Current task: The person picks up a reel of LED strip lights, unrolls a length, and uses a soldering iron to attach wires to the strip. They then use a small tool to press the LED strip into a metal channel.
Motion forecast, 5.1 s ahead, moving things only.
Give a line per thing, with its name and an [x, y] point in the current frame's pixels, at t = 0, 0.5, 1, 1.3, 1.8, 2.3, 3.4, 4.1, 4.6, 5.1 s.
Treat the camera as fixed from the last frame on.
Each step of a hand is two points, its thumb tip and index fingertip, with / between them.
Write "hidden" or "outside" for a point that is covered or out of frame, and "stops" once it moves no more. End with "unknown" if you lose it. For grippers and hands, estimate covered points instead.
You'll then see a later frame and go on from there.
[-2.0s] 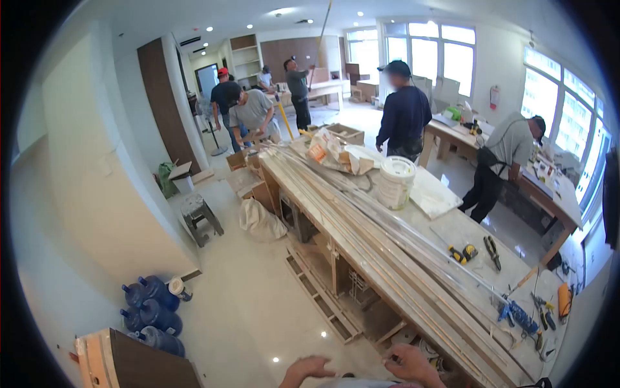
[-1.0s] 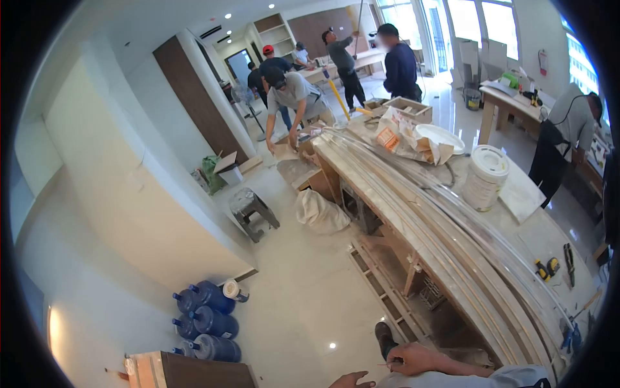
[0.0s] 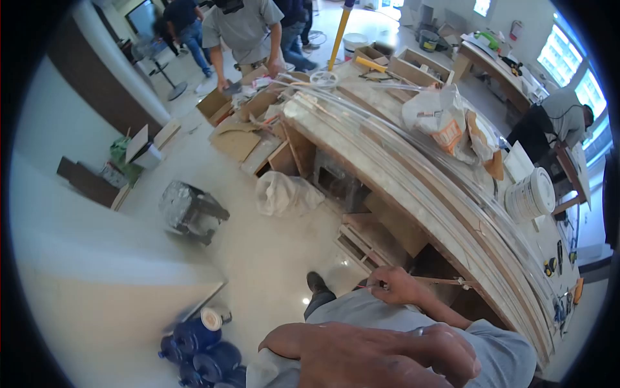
white LED strip reel: [324, 79] [324, 79] [324, 79] [324, 79] [324, 79] [324, 79] [322, 78] [264, 17] [282, 13] hidden
thin red and black wires: [373, 285] hidden hidden hidden [316, 180] [310, 182] hidden [291, 22] hidden hidden
left hand: outside [245, 151]/[342, 113] [281, 101]/[282, 100] [277, 101]/[279, 103] [290, 102]/[294, 104] [295, 81]/[297, 73] [321, 76]/[323, 80] [257, 22]/[263, 18] [265, 6]/outside unknown
right hand: [373, 288]/[373, 284] [345, 212]/[349, 210] [347, 175]/[349, 176] [326, 179]/[328, 183] [314, 177]/[317, 183] [309, 178]/[310, 185] [315, 166]/[318, 172] [292, 34]/[288, 23] [289, 25]/[298, 24] unknown

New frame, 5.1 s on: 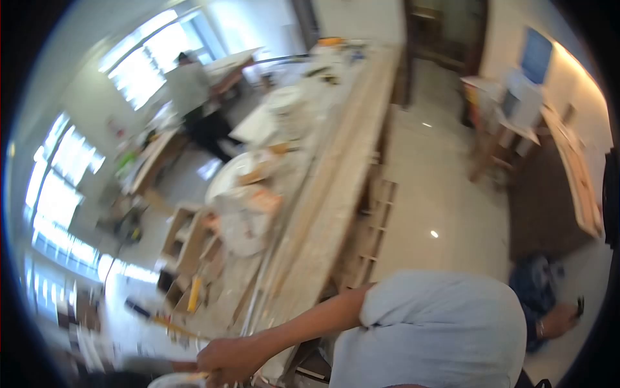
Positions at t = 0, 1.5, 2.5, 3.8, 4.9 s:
white LED strip reel: hidden outside outside [204, 386] [210, 371]

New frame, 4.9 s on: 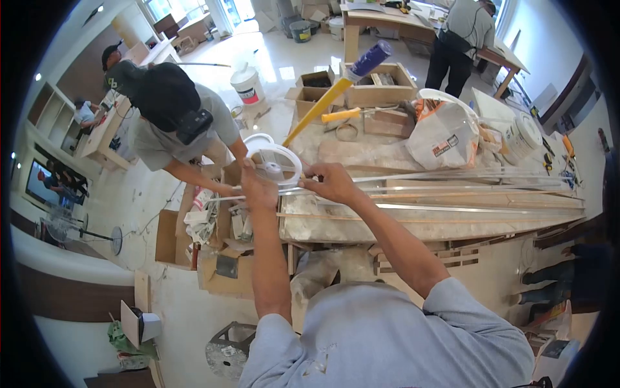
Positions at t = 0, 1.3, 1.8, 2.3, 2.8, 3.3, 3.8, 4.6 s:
white LED strip reel: [272, 166] [323, 153] [322, 153] [325, 152] [326, 154] [319, 154] stops
clear plastic sleeve: hidden [355, 167] hidden hidden hidden [432, 239] [426, 204] [330, 271]
left hand: [244, 158]/[252, 148] [311, 148]/[304, 144] [323, 153]/[312, 141] [328, 155]/[317, 147] [331, 151]/[308, 137] [398, 257]/[397, 180] [391, 239]/[394, 219] [247, 249]/[258, 247]
right hand: [302, 182]/[305, 175] [412, 279]/[411, 281] [405, 228]/[402, 235] [406, 142]/[406, 143] unknown

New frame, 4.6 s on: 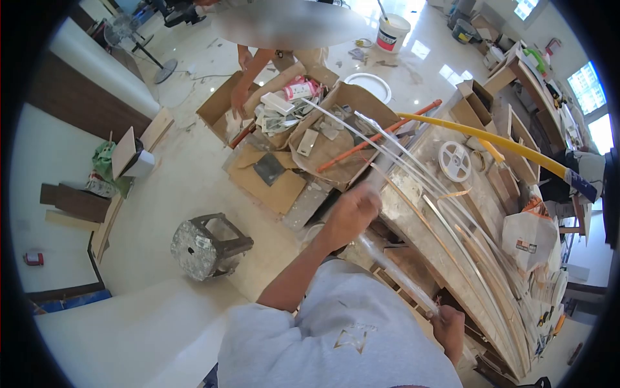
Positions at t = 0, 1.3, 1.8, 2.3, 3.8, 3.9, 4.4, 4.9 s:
clear plastic sleeve: [386, 262] [342, 218] [386, 265] [329, 230] [316, 228] [303, 221] [276, 245] [235, 281]
left hand: [370, 201]/[375, 206] [366, 241]/[379, 236] [370, 290]/[368, 274] [328, 248]/[323, 254] [319, 212]/[319, 208] [308, 203]/[307, 199] [273, 232]/[272, 238] [226, 268]/[225, 271]
right hand: [429, 312]/[437, 314] [370, 292]/[379, 283] [384, 274]/[391, 268] [388, 277]/[392, 279] [380, 266]/[385, 250] [394, 273]/[394, 262] [392, 305]/[391, 298] [349, 276]/[340, 256]

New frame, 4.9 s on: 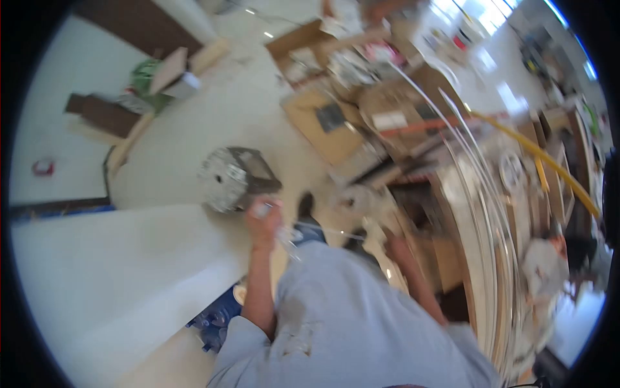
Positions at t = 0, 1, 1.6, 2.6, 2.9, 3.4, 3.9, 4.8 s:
clear plastic sleeve: [273, 218] [152, 111] [141, 90] [135, 73] hidden hidden hidden hidden
left hand: [278, 199]/[275, 203] [153, 96]/[153, 98] [129, 85]/[134, 88] [135, 72]/[128, 73] [154, 68]/[146, 71] [98, 10]/[110, 6] [128, 26]/[140, 39] [281, 218]/[280, 219]
right hand: [385, 245]/[382, 223] [342, 189]/[343, 190] [291, 70]/[289, 69] [205, 53]/[210, 53] [202, 59]/[207, 60] [216, 99]/[222, 98] [206, 101]/[214, 99] [233, 221]/[244, 224]

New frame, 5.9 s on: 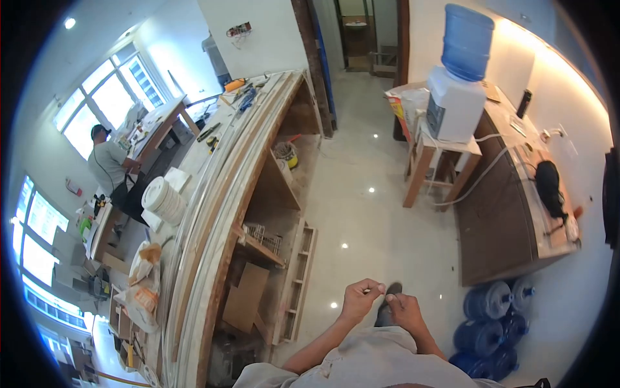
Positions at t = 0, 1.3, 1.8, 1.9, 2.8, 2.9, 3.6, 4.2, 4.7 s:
thin red and black wires: [385, 292] [323, 86] [301, 82] [296, 83] [275, 87] stops
left hand: [382, 284]/[382, 287] [314, 57]/[310, 56] [293, 33]/[293, 28] [294, 42]/[295, 36] [273, 92]/[271, 90] [274, 93]/[271, 90] [284, 87]/[273, 87] stops
right hand: [388, 293]/[391, 304] [322, 85]/[324, 87] [302, 82]/[304, 82] [299, 82]/[300, 83] [276, 84]/[276, 84] stops

